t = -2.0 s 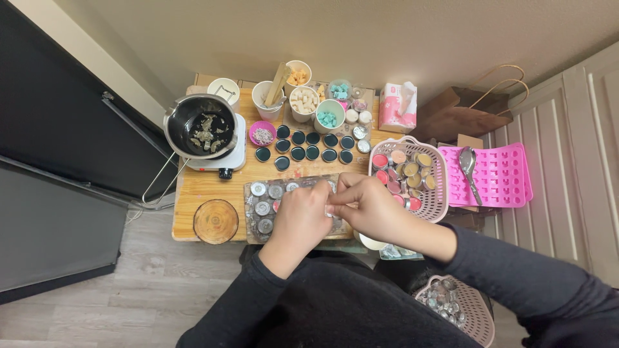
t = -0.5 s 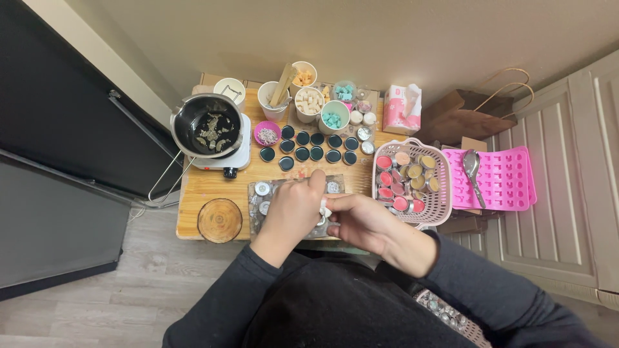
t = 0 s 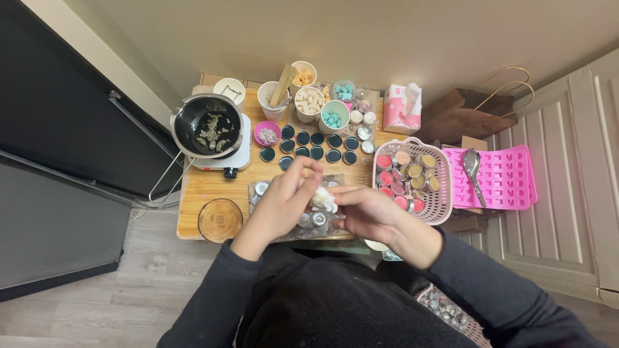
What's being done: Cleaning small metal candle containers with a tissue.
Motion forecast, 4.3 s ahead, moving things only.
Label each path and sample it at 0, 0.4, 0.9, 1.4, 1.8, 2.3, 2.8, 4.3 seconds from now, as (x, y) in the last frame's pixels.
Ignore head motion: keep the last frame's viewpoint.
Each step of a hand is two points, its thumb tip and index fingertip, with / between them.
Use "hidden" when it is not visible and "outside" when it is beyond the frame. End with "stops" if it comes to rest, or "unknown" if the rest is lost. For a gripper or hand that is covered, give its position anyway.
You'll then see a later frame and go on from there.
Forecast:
crumpled white tissue: (324, 200) (331, 209) (334, 207) (338, 219) (340, 221) (354, 226) (379, 198) (410, 186)
small round metal candle container: (313, 199) (316, 200) (320, 200) hidden hidden hidden (331, 210) hidden
left hand: (317, 176)/(319, 173) (324, 180)/(323, 177) (332, 199)/(329, 168) (336, 191)/(330, 191) (343, 227)/(343, 205) (344, 239)/(364, 195) (335, 224)/(328, 191) (339, 192)/(325, 176)
right hand: (332, 196)/(316, 195) (331, 201)/(327, 204) (338, 202)/(329, 201) (339, 208)/(331, 208) (345, 215)/(334, 214) (360, 218)/(339, 213) (387, 193)/(362, 191) (417, 186)/(399, 182)

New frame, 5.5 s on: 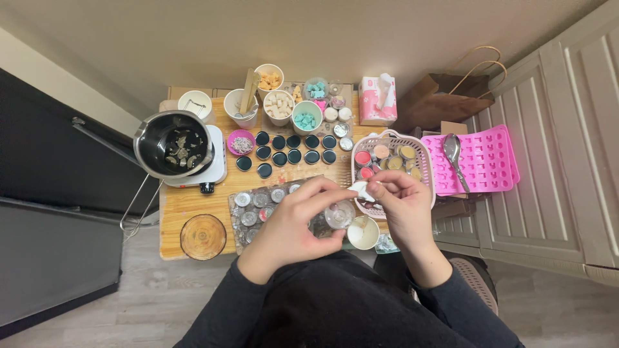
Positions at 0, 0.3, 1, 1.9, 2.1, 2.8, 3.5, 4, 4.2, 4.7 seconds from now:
crumpled white tissue: (363, 190) (363, 188) (354, 183) (350, 194) (327, 205) (303, 211) (303, 202) (306, 208) (310, 217) (305, 214)
small round metal candle container: (339, 215) (347, 219) (337, 218) (315, 207) (312, 209) (303, 203) (306, 203) hidden hidden hidden
left hand: (341, 233)/(355, 196) (347, 239)/(362, 197) (339, 233)/(352, 182) (332, 218)/(325, 164) (338, 219)/(313, 160) (326, 210)/(319, 176) (317, 208)/(313, 191) (314, 211)/(312, 198) (318, 213)/(317, 197) (313, 213)/(311, 199)
right hand: (372, 185)/(371, 180) (379, 179)/(369, 181) (352, 196)/(352, 179) (353, 202)/(354, 185) (336, 214)/(332, 198) (320, 213)/(298, 202) (321, 211)/(309, 199) (322, 215)/(308, 205) (322, 222)/(305, 217) (315, 220)/(305, 212)

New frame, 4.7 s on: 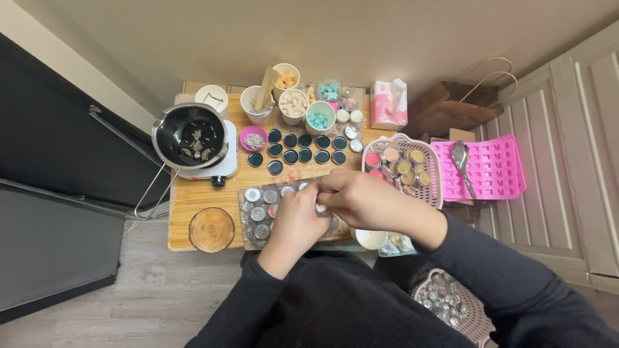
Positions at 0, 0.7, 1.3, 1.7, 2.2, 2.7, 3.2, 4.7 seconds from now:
crumpled white tissue: (321, 207) (327, 207) (327, 205) (329, 203) (347, 188) (343, 193) (317, 202) (316, 195)
left hand: (327, 207)/(326, 193) (334, 205)/(331, 192) (323, 207)/(324, 192) (323, 197)/(324, 189) (333, 199)/(321, 187) (329, 208)/(314, 188) (330, 205)/(322, 187) (323, 207)/(321, 189)
right hand: (330, 213)/(322, 205) (330, 213)/(323, 202) (331, 212)/(331, 208) (331, 203)/(327, 203) (351, 189)/(343, 187) (346, 196)/(345, 184) (321, 207)/(317, 198) (325, 206)/(325, 201)

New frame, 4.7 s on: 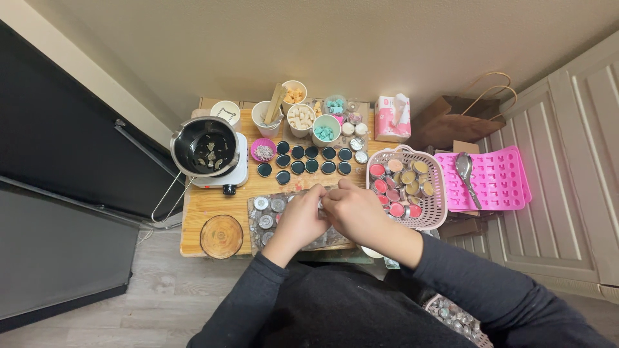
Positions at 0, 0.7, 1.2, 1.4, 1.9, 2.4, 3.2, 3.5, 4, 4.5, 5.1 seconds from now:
crumpled white tissue: (321, 203) (323, 204) (374, 189) (381, 193) (382, 201) (377, 202) (347, 195) (347, 195) (315, 202) (313, 212) (309, 206)
small round metal candle container: hidden hidden (315, 193) (320, 188) (325, 193) (328, 197) (328, 197) (328, 197) hidden hidden hidden
small round metal candle container: (266, 221) (266, 221) (266, 221) (266, 221) (266, 221) (266, 221) (266, 221) (264, 220) (307, 209) (314, 215) (310, 207)
left hand: (327, 215)/(326, 197) (321, 206)/(321, 192) (333, 199)/(306, 182) (335, 201)/(316, 180) (333, 202)/(336, 184) (331, 204)/(329, 182) (274, 226)/(258, 216) (272, 225)/(256, 213) (319, 218)/(309, 197) (330, 221)/(327, 198) (322, 214)/(320, 202)
right hand: (330, 213)/(330, 209) (325, 204)/(320, 203) (377, 187)/(380, 195) (387, 193)/(388, 199) (387, 202)/(386, 205) (383, 203)/(380, 204) (350, 194)/(353, 201) (350, 194)/(354, 202) (318, 202)/(311, 200) (318, 217)/(312, 209) (322, 214)/(315, 204)

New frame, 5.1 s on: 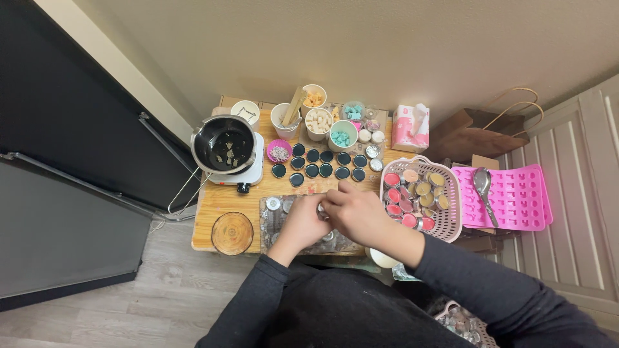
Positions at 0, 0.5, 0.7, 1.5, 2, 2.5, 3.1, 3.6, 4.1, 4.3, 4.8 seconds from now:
crumpled white tissue: (321, 208) (316, 206) (315, 209) (318, 207) (315, 202) (324, 201) (326, 203) (351, 178) (335, 188) (330, 189) (344, 191)
small round metal candle container: (322, 210) (321, 209) (321, 209) (319, 208) hidden hidden hidden (323, 199) (317, 199) (313, 198) (274, 218)
left hand: (334, 217)/(332, 205) (329, 216)/(326, 208) (323, 216)/(321, 207) (325, 211)/(322, 201) (324, 207)/(326, 195) (328, 201)/(330, 190) (330, 204)/(327, 195) (343, 202)/(330, 190) (340, 211)/(332, 187) (330, 215)/(323, 185) (280, 227)/(275, 205)
right hand: (334, 217)/(328, 207) (325, 211)/(317, 200) (321, 214)/(320, 207) (329, 217)/(317, 204) (320, 209)/(316, 199) (330, 208)/(324, 198) (334, 210)/(329, 202) (357, 181)/(349, 177) (344, 191)/(341, 179) (333, 195)/(333, 181) (346, 195)/(344, 192)

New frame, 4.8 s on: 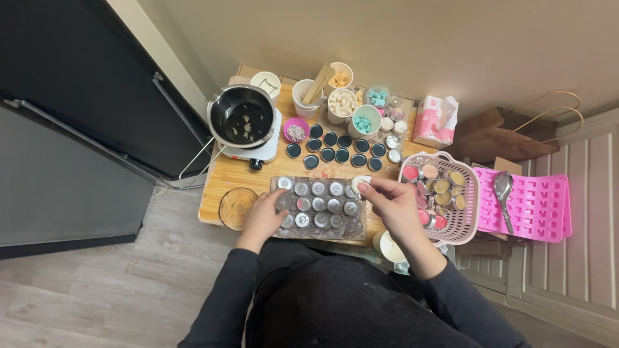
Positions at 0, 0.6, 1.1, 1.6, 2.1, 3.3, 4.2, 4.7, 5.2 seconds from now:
crumpled white tissue: (360, 184) (363, 186) (368, 188) (373, 191) (355, 197) (358, 212) (343, 219) (341, 212) (374, 186)
small candle container with red wax residue: (303, 204) (303, 204) (303, 204) (307, 205) (332, 202) (345, 208) hidden hidden (342, 211)
left hand: (287, 212)/(284, 189) (286, 207)/(274, 189) (312, 209)/(291, 198) (316, 211)/(299, 206) (341, 218)/(333, 194) (363, 219)/(358, 192) (351, 222)/(347, 209) (346, 214)/(343, 203) (368, 228)/(360, 202)
right hand: (362, 188)/(359, 184) (365, 190)/(362, 185) (370, 192)/(366, 189) (375, 196)/(370, 192) (360, 198)/(351, 199) (367, 214)/(366, 199) (347, 227)/(344, 220) (346, 221)/(339, 210) (381, 187)/(372, 184)

